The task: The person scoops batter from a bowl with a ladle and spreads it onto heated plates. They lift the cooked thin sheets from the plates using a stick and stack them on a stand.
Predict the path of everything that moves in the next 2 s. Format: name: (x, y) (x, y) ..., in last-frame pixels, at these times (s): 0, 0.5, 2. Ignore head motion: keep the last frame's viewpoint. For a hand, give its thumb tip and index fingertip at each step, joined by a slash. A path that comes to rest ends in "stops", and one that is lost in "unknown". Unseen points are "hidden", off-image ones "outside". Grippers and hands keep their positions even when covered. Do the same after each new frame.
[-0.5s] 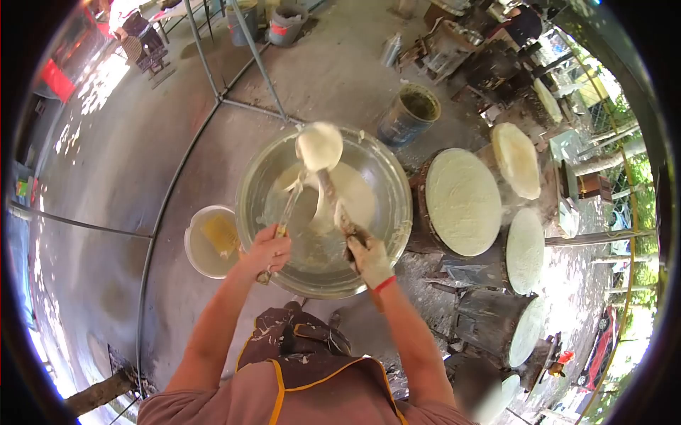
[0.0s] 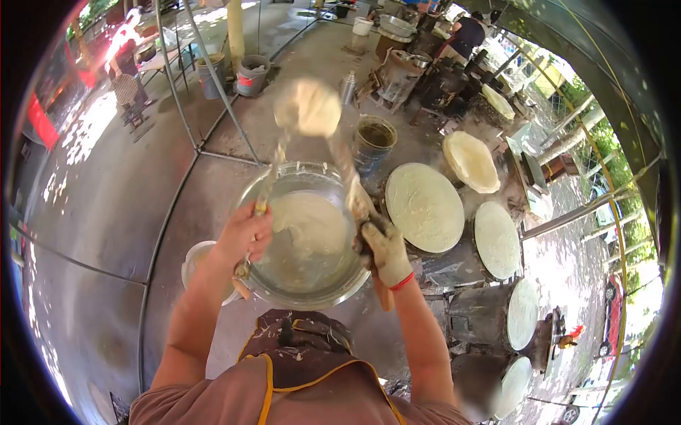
long-handled metal ladle: (277, 165) (382, 229) outside
long flat spatula with wooden handle: (360, 207) (410, 278) outside
left hand: (273, 213)/(270, 216) (347, 290)/(343, 284) outside
right hand: (366, 224)/(359, 218) (404, 309)/(402, 296) outside

